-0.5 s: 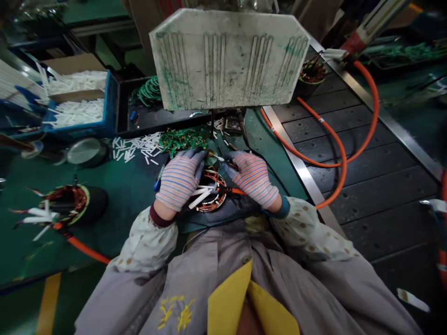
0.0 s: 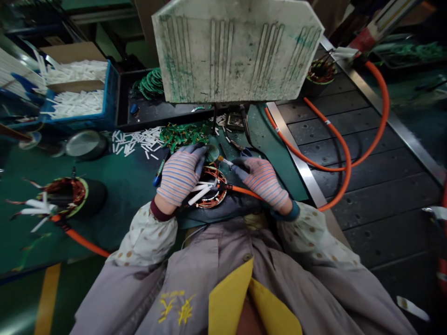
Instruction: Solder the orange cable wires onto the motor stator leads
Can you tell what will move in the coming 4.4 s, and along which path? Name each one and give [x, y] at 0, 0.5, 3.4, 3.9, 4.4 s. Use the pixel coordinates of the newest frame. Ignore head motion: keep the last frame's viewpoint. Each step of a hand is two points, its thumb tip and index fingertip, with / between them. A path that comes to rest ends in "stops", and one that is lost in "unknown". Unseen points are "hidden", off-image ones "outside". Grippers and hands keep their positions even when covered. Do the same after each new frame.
small red-handled brush: [227, 162] [232, 172] [232, 172] [232, 172] hidden
black corded soldering iron: [247, 124] [262, 114] hidden [248, 196] [236, 173]
left hand: [201, 159]/[207, 150] [219, 176]/[214, 176] [207, 159]/[204, 160] stops
right hand: [233, 168]/[232, 164] [241, 101]/[244, 125] unknown

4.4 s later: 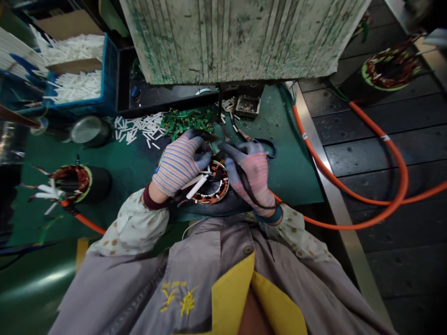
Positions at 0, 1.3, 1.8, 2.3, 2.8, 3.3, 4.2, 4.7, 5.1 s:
motor stator with orange cable: [210, 183] hidden hidden [201, 182] [210, 181] stops
black corded soldering iron: [239, 169] hidden hidden [231, 150] [248, 194] [249, 193] [249, 190] stops
right hand: [225, 163]/[220, 154] [208, 157]/[210, 157] [224, 151]/[211, 164] [213, 157]/[215, 149] [230, 182]/[226, 178] [227, 182]/[222, 179] [223, 182]/[220, 178] [221, 183]/[221, 179] [234, 181]/[225, 176]

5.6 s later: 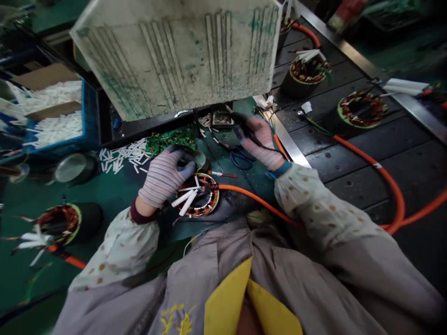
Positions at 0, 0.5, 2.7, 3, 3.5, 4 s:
motor stator with orange cable: [200, 195] [202, 195] [360, 110] stops
small red-handled brush: [224, 175] [219, 174] [213, 152] stops
black corded soldering iron: [231, 152] [228, 125] stops
left hand: [192, 162]/[190, 164] [192, 168]/[189, 168] [135, 170]/[143, 173] [129, 168]/[133, 162] [139, 171]/[143, 165] [172, 157]/[178, 152]

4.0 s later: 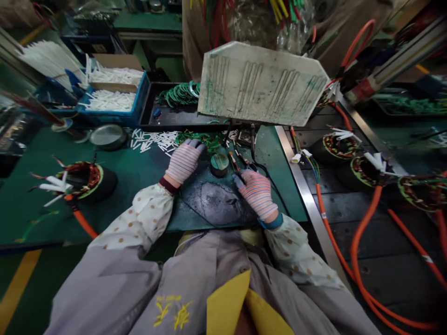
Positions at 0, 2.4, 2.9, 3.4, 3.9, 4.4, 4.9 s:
motor stator with orange cable: [89, 181] [89, 181] [147, 193] [213, 205] stops
thin metal pick: hidden hidden [260, 183] [274, 210] [254, 203] [250, 204] [246, 205]
right hand: [236, 177]/[236, 176] [237, 173]/[232, 173] [249, 187]/[249, 187] [263, 205]/[250, 199] [245, 200]/[236, 198] [237, 199]/[230, 200] [232, 200]/[227, 200]

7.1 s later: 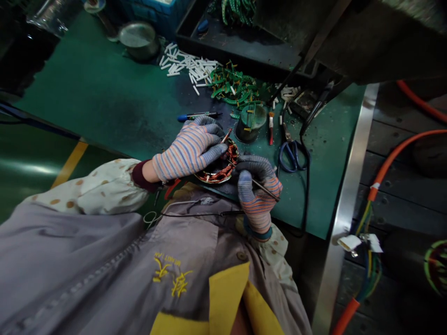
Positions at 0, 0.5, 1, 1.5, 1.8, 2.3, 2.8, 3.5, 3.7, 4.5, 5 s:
left hand: [228, 147]/[215, 157] [227, 157]/[218, 159] [227, 153]/[220, 158] [228, 152]/[217, 159] [228, 152]/[217, 160] [228, 155]/[219, 157] [226, 153]/[218, 156] [227, 152]/[222, 156] [227, 151]/[222, 157] [226, 151]/[224, 153] [228, 150]/[225, 153]

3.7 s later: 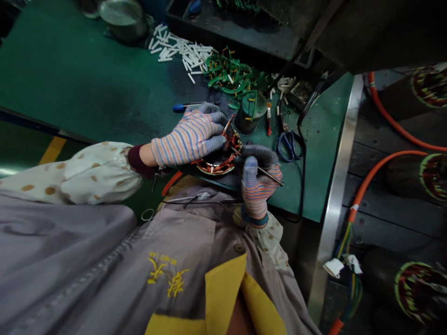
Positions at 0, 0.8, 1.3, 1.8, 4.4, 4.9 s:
left hand: [228, 139]/[222, 146] [227, 139]/[223, 143] [229, 137]/[224, 142] [229, 138]/[223, 143] [201, 174]/[209, 172] unknown

